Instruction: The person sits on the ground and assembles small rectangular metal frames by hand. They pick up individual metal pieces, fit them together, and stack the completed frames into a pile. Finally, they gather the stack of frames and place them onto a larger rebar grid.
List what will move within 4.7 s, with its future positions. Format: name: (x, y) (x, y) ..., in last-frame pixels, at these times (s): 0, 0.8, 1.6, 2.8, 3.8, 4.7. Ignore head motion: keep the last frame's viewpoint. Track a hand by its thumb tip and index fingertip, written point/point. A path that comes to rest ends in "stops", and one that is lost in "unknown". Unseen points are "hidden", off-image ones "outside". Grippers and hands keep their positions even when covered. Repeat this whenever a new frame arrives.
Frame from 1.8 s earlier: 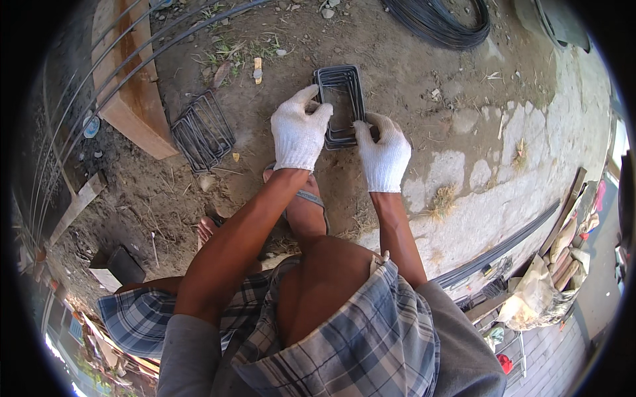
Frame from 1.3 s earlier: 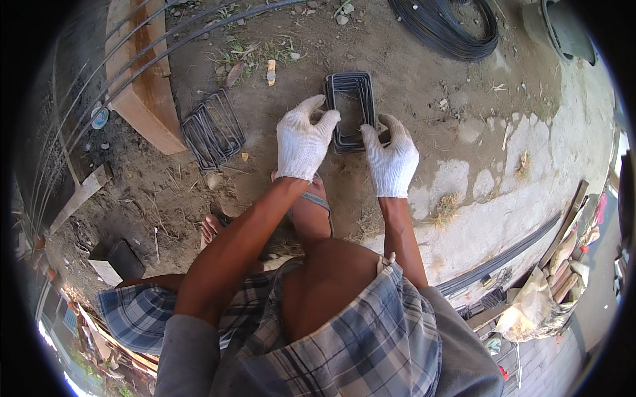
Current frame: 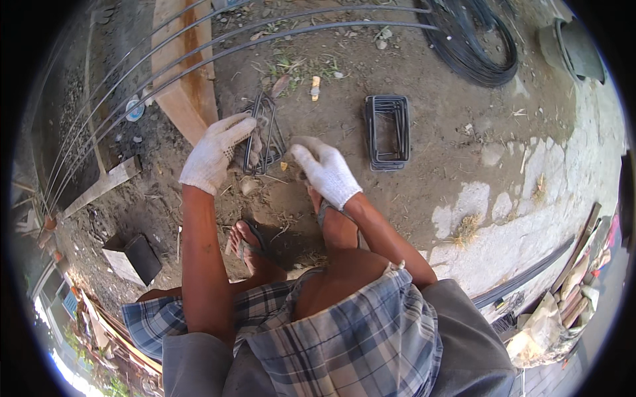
rectangular steel wire frame: (259, 134) (319, 173) (371, 140) (390, 129) stops
rectangular steel wire frame: hidden hidden hidden hidden (256, 122) (357, 119)
left hand: (250, 121)/(257, 124) (310, 141)/(310, 131) (351, 144)/(355, 139) (377, 139)/(366, 129) (286, 126)/(272, 128) (353, 129)/(344, 117)
right hand: (296, 151)/(295, 147) (335, 158)/(336, 145) (365, 174)/(369, 154) (407, 150)/(414, 142) (416, 136)/(425, 126) (375, 161)/(376, 155)

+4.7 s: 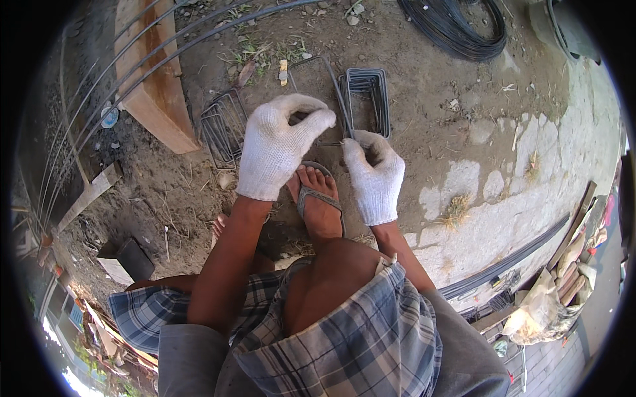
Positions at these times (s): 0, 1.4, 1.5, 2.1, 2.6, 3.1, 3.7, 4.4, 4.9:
rectangular steel wire frame: (320, 101) (366, 107) (365, 104) (365, 104) (365, 104) (365, 104) (365, 104) (365, 104) hidden
rectangular steel wire frame: hidden hidden hidden (219, 134) (231, 110) (291, 136) (315, 119) (310, 122) (351, 115)
left hand: (320, 112)/(310, 100) (347, 109)/(334, 94) (336, 108)/(325, 94) (229, 138)/(221, 137) (209, 112)/(217, 111) (274, 128)/(279, 124) (286, 118)/(289, 108) (314, 127)/(320, 111) (327, 87)/(321, 80)
right hand: (349, 143)/(350, 138) (384, 130)/(397, 126) (385, 129)/(399, 124) (376, 116)/(385, 105) (302, 138)/(297, 130) (315, 138)/(306, 136) (352, 115)/(337, 113) (339, 145)/(337, 135) (379, 130)/(381, 123)

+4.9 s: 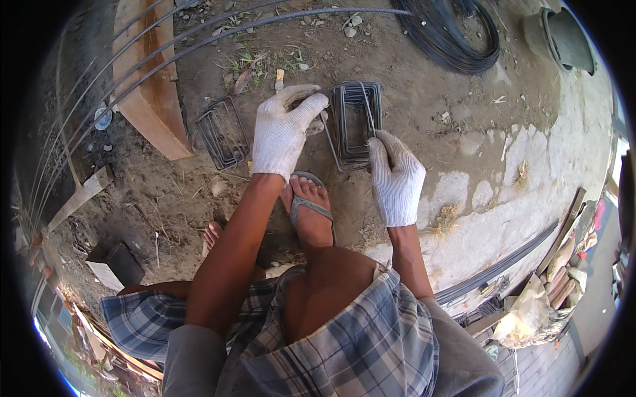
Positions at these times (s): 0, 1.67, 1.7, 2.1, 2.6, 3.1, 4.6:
rectangular steel wire frame: (348, 127) (363, 119) (363, 119) (363, 119) (363, 119) (363, 119) hidden
rectangular steel wire frame: hidden (219, 131) (219, 131) (209, 129) (278, 135) (293, 142) (362, 119)
left hand: (326, 99)/(321, 91) (242, 132)/(230, 138) (240, 131)/(228, 136) (209, 127)/(203, 122) (255, 134)/(263, 124) (283, 121)/(299, 116) (350, 101)/(333, 81)
right hand: (375, 143)/(377, 136) (393, 130)/(413, 117) (394, 129)/(414, 117) (365, 132)/(365, 120) (296, 166)/(291, 150) (290, 189)/(296, 175) (380, 135)/(388, 120)

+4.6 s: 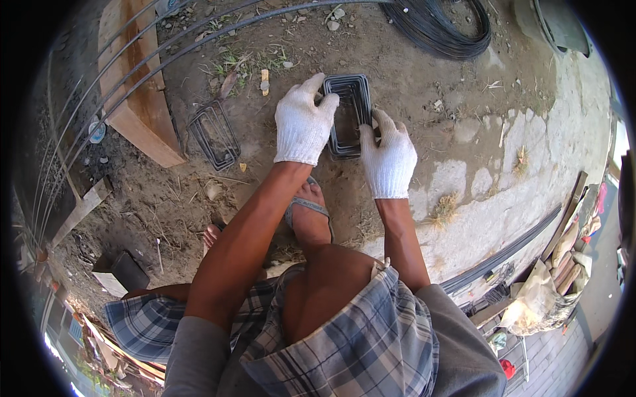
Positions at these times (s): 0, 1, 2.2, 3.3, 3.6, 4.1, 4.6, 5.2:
rectangular steel wire frame: (214, 133) (211, 135) (298, 130) (347, 115) stops
rectangular steel wire frame: hidden hidden (217, 133) (217, 133) (217, 133) (217, 133) (219, 131) (239, 142)
left hand: (334, 96)/(316, 77) (224, 136)/(221, 137) (268, 124)/(279, 116) (329, 95)/(318, 79) (329, 93)/(320, 77) (306, 97)/(299, 86) (207, 112)/(204, 106) (229, 112)/(232, 104)
right hand: (368, 128)/(376, 112) (376, 113)/(393, 92) (323, 164)/(318, 149) (370, 94)/(373, 80) (370, 93)/(371, 81) (372, 95)/(383, 80) (364, 101)/(377, 83) (279, 169)/(271, 158)

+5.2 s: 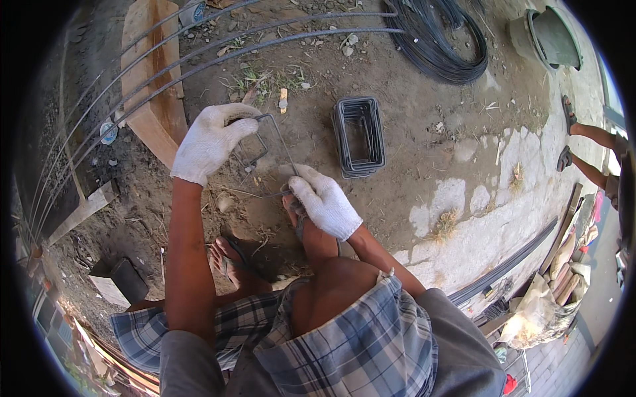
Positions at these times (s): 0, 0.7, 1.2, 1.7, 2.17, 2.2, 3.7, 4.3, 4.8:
rectangular steel wire frame: (260, 155) (339, 146) (359, 132) (398, 150) (403, 158) (404, 160) (410, 169) (434, 148) (432, 93)
left hand: (254, 125)/(255, 118) (315, 113)/(315, 108) (336, 119)/(332, 110) (340, 136)/(333, 110) (346, 143)/(330, 107) (348, 144)/(331, 108) (345, 140)/(331, 110) stops
right hand: (297, 183)/(288, 173) (367, 170)/(360, 155) (383, 163)/(377, 151) (414, 161)/(412, 143) (426, 149)/(425, 138) (428, 150)/(425, 140) (397, 184)/(429, 160) (428, 172)/(436, 112) (445, 112)/(445, 98)

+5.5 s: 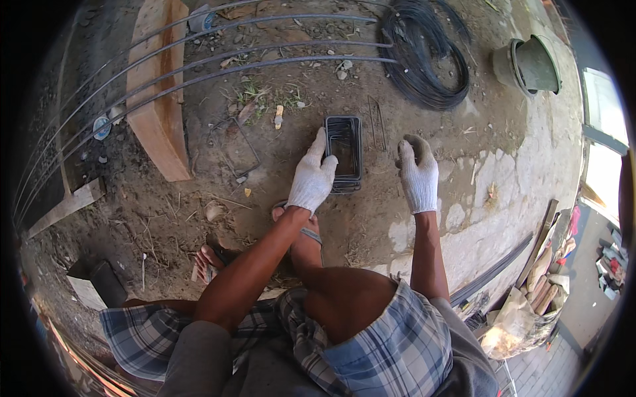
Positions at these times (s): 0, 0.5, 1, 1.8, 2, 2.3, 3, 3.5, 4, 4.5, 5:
rectangular steel wire frame: (378, 124) (373, 103) (381, 121) (347, 146) (350, 147) (349, 147) (345, 148) (345, 148) (345, 148) hidden hidden
rectangular steel wire frame: (237, 148) (237, 148) (237, 148) (237, 148) (237, 148) (237, 148) (246, 134) (415, 150) (391, 157) (348, 152) (345, 154)
left hand: (331, 157)/(319, 129) (332, 158)/(322, 130) (333, 157)/(324, 130) (329, 151)/(323, 131) (334, 152)/(326, 134) (333, 156)/(328, 144) (332, 160)/(327, 139) (333, 153)/(326, 134) stops
right hand: (400, 146)/(401, 140) (375, 122)/(386, 129) (397, 139)/(391, 136) (338, 171)/(344, 167) (340, 172)/(344, 166) (311, 138)/(305, 128) (242, 126)/(243, 114) (424, 161)/(428, 156) (425, 176)/(412, 168) (348, 180)/(349, 165) (350, 174)/(353, 163)

